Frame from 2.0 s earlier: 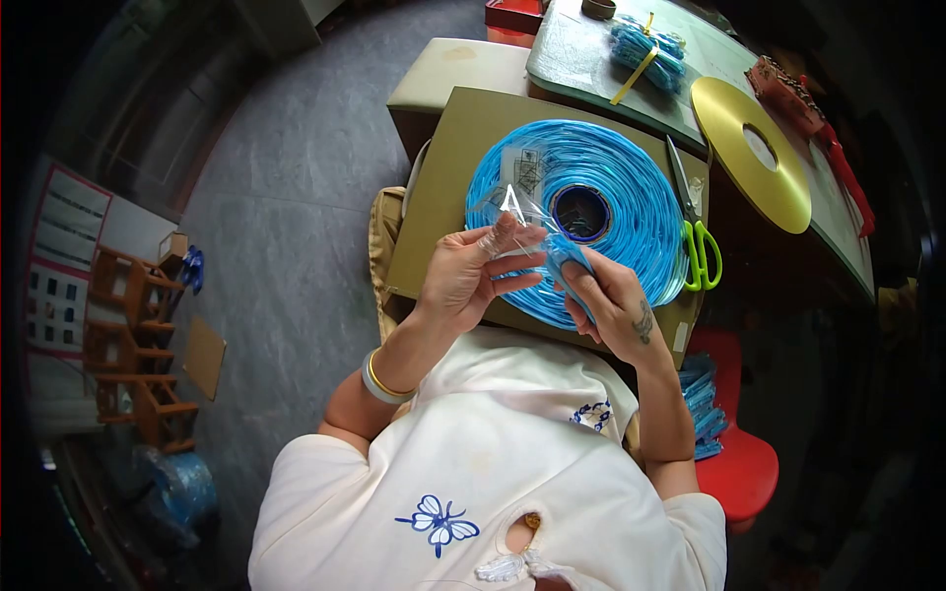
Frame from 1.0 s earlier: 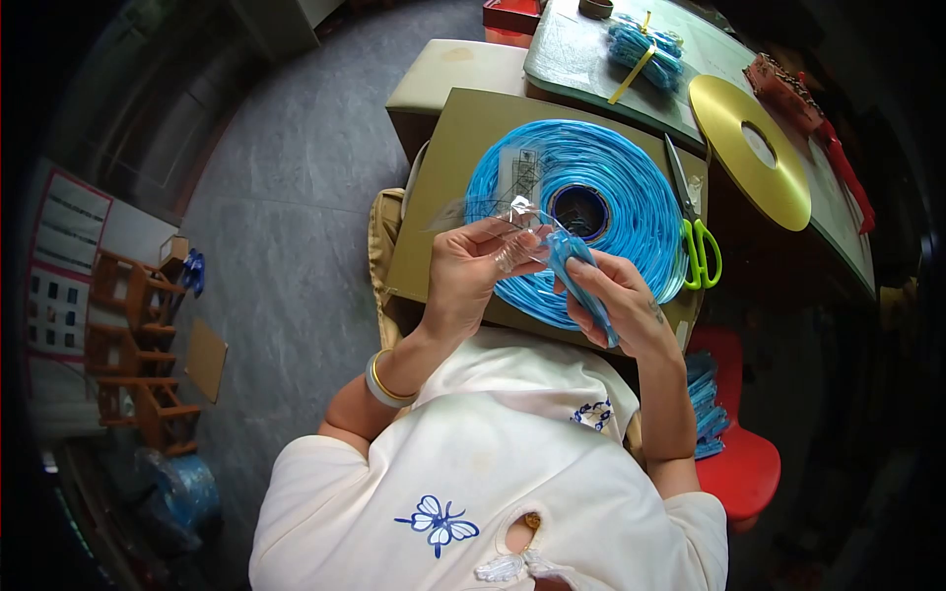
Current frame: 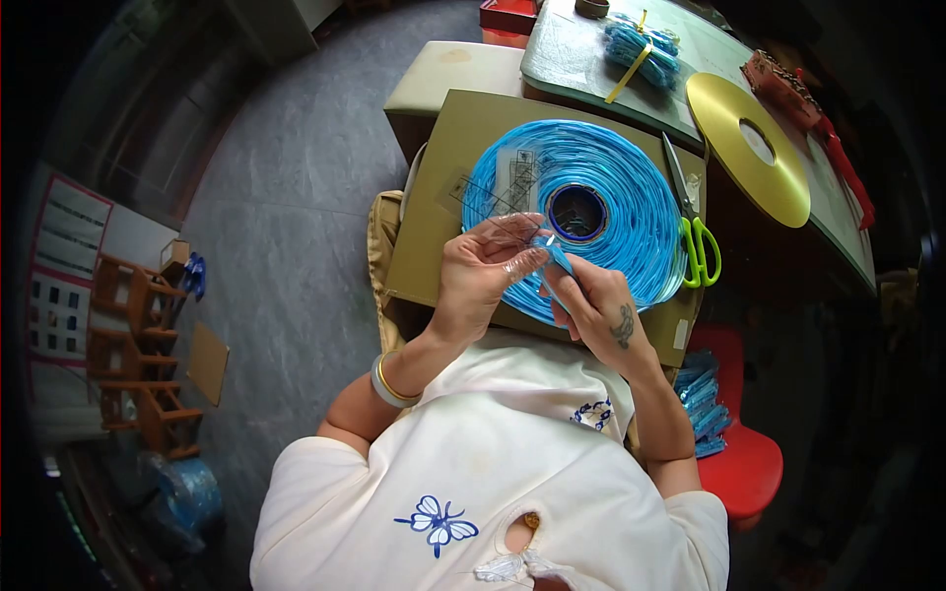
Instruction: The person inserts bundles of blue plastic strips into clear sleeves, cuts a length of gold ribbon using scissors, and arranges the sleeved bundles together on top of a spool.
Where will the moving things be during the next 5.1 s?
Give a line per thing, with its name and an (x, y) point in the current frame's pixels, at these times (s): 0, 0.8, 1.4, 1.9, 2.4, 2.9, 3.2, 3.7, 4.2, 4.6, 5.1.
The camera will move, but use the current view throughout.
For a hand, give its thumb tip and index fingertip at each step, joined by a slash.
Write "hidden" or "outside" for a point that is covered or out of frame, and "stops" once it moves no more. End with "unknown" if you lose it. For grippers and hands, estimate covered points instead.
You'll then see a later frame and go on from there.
bundle of blue plastic strips: (568, 278) (572, 292) (561, 295) (562, 294) (558, 275) (542, 258) (542, 250) (539, 242) (523, 238) (512, 220) (512, 228)
clear printed plastic sleeve: (497, 210) (501, 213) (500, 220) (486, 210) (509, 210) (487, 196) (493, 193) (508, 203) (489, 211) (505, 214) (510, 227)
left hand: (545, 258)/(536, 213) (551, 269)/(543, 216) (549, 271)/(550, 231) (547, 263)/(547, 234) (545, 265)/(546, 252) (517, 242)/(521, 232) (519, 237)/(521, 219) (532, 252)/(537, 237) (507, 229)/(512, 217) (542, 247)/(545, 235) (518, 238)/(524, 225)
right hand: (553, 274)/(554, 299) (554, 267)/(547, 295) (547, 276)/(541, 305) (544, 279)/(534, 303) (558, 293)/(550, 314) (563, 278)/(557, 308) (561, 274)/(554, 304) (561, 267)/(552, 298) (554, 266)/(545, 287) (556, 256)/(547, 274) (552, 259)/(549, 282)

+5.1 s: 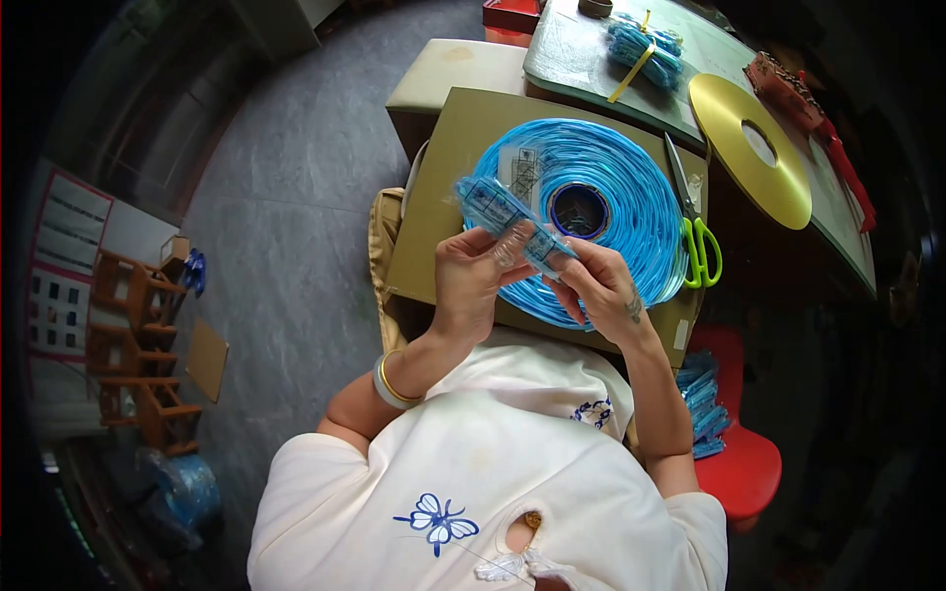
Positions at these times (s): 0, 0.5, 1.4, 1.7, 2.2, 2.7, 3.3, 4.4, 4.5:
bundle of blue plastic strips: (514, 226) (487, 204) (607, 281) (765, 315) (705, 419) hidden hidden hidden hidden
clear printed plastic sleeve: (513, 225) (487, 204) (607, 281) (765, 315) (705, 419) hidden hidden hidden hidden
length of gold ribbon: hidden hidden hidden hidden hidden hidden hidden (731, 151) (755, 135)
left hand: (521, 236)/(526, 223) (484, 203)/(488, 191) (601, 280)/(601, 261) (539, 248)/(550, 225) (462, 223)/(467, 201) (500, 262)/(502, 233) (524, 260)/(527, 234) (510, 251)/(515, 232) (513, 252)/(516, 232)
right hand: (555, 257)/(551, 280) (560, 249)/(557, 243) (610, 242)/(604, 224) (784, 283)/(782, 274) (728, 401)/(730, 403) (728, 391)/(731, 397) (766, 315)/(765, 317) (744, 110)/(737, 103) (772, 94)/(764, 81)

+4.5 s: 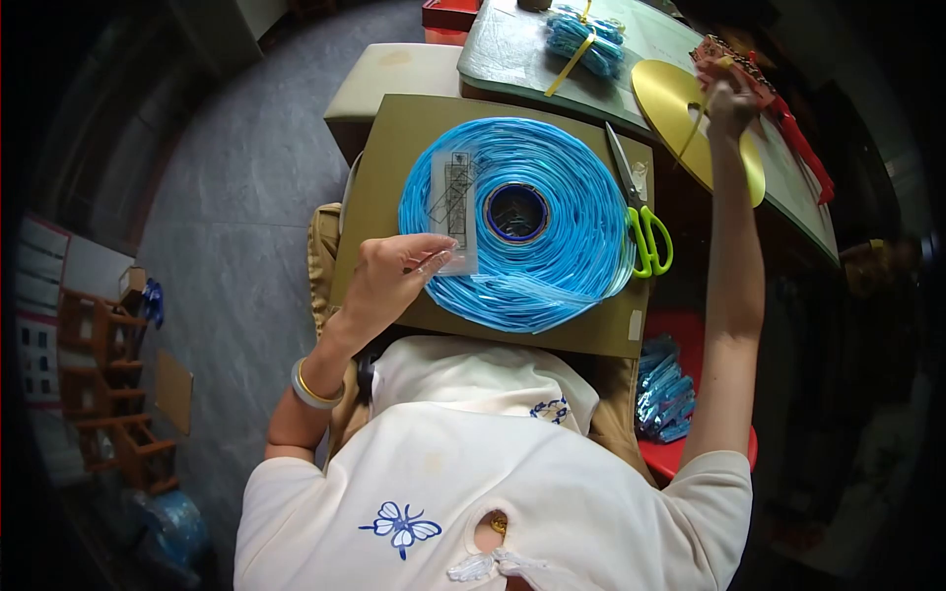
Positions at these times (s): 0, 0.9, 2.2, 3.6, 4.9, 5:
green-handled scissors: (637, 205) (637, 205) hidden (777, 213) (691, 179) (654, 162)
length of gold ribbon: (701, 118) (687, 167) hidden (414, 5) (384, 139) (385, 161)
left hand: (447, 263)/(449, 242) (653, 189)/(636, 155) unknown
right hand: (718, 75)/(710, 62) (707, 179)/(681, 156) unknown

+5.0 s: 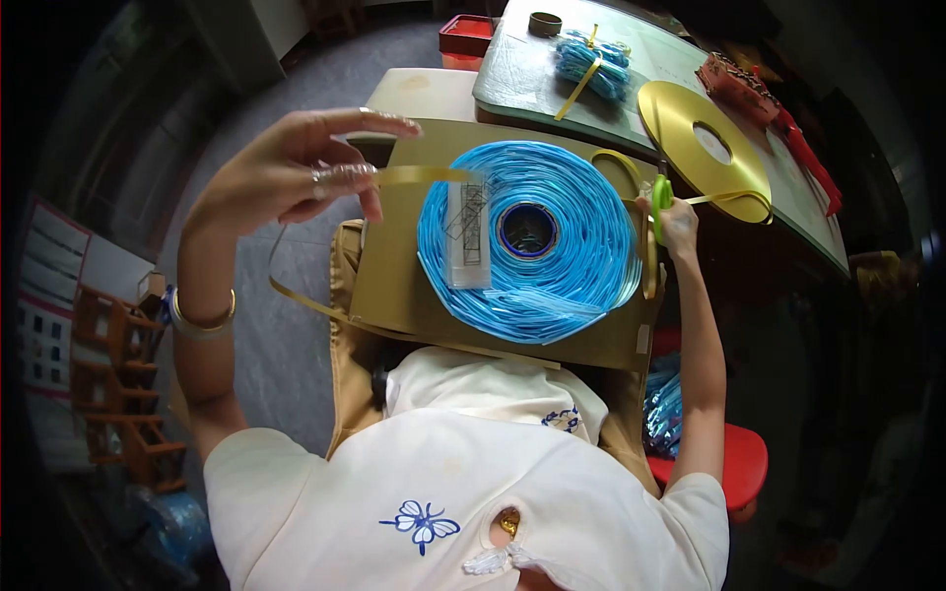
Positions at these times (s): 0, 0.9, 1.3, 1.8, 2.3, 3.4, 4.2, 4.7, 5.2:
green-handled scissors: (661, 180) (689, 205) (627, 188) (643, 194) stops
length of gold ribbon: (406, 174) (375, 208) (485, 207) (464, 349) (492, 406) (499, 408) (504, 399) (502, 388) (502, 388)
bunch of sleeved blue bundles: hidden hidden hidden hidden hidden (671, 398) (749, 290) (554, 197) (561, 201)
left hand: (369, 184)/(405, 132) (343, 213)/(377, 168) (460, 208)/(480, 138) (288, 301)/(323, 246) (364, 360)/(380, 329) (383, 373)/(391, 340) (492, 279)/(505, 229) (508, 259)/(489, 188) (541, 192)/(535, 131)
right hand: (653, 204)/(662, 210) (681, 229)/(700, 230) (608, 188)/(614, 165) (680, 364)/(683, 377) (672, 386)/(672, 393) (672, 396)/(690, 400) (741, 302)/(755, 238) (554, 190)/(530, 141) (565, 211)/(571, 165)

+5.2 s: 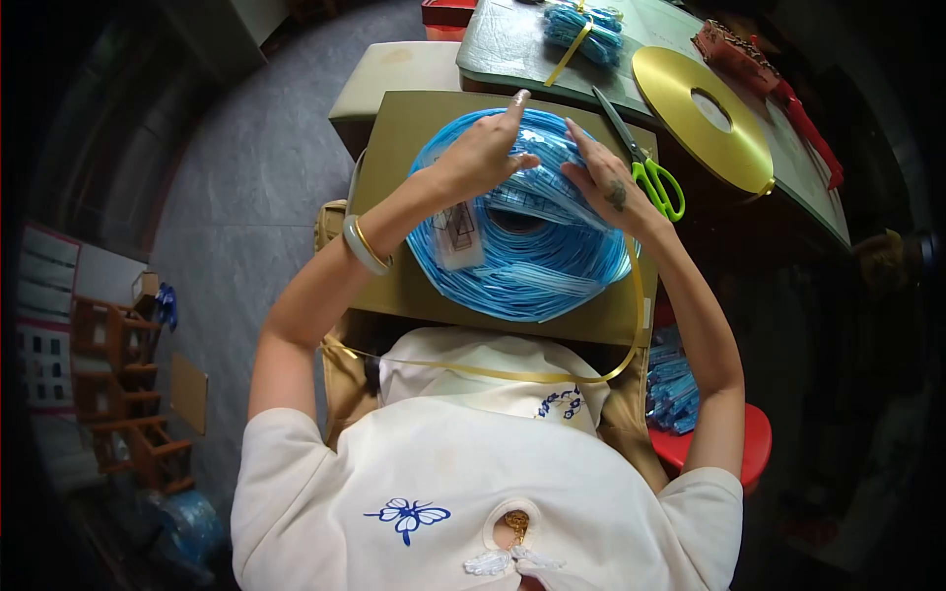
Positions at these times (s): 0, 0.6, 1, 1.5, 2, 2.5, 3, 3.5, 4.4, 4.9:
bunch of sleeved blue bundles: (553, 170) (573, 186) (583, 159) (557, 185) (565, 206) (550, 233) (557, 208) (542, 206) stops
left hand: (531, 161)/(522, 97) (553, 187)/(589, 149) (526, 170)/(552, 114) (508, 205)/(533, 153) (510, 239)/(539, 190) (512, 238)/(531, 184) (514, 236)/(519, 164) (514, 239)/(509, 164) (524, 243)/(525, 179) (521, 239)/(519, 176)
right hand: (558, 180)/(563, 131) (573, 172)/(591, 139) (604, 151)/(610, 126) (565, 191)/(569, 174) (581, 196)/(583, 175) (581, 240)/(579, 215) (571, 184)/(569, 160) (539, 221)/(550, 174) (551, 201)/(553, 186) (559, 245)/(559, 231)

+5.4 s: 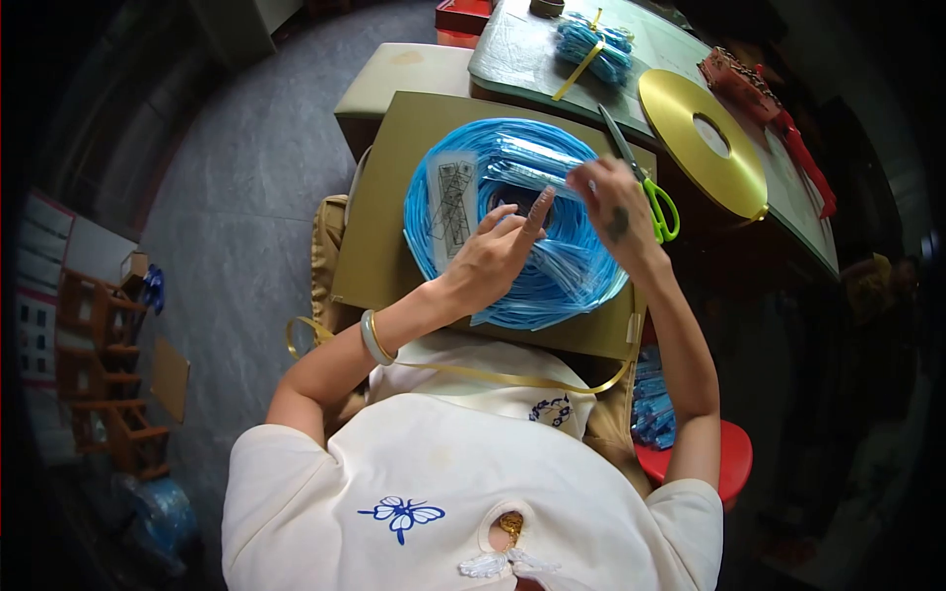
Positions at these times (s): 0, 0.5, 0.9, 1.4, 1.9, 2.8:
bunch of sleeved blue bundles: (547, 217) (545, 219) (549, 222) (552, 246) (545, 258) (567, 258)
left hand: (529, 248)/(553, 196) (519, 243)/(544, 193) (520, 246)/(548, 198) (519, 244)/(544, 194) (533, 245)/(560, 195) (548, 265)/(570, 210)
right hand: (565, 199)/(569, 190) (550, 159)/(559, 154) (551, 191)/(559, 181) (557, 228)/(554, 216) (541, 265)/(554, 221) (590, 256)/(596, 232)

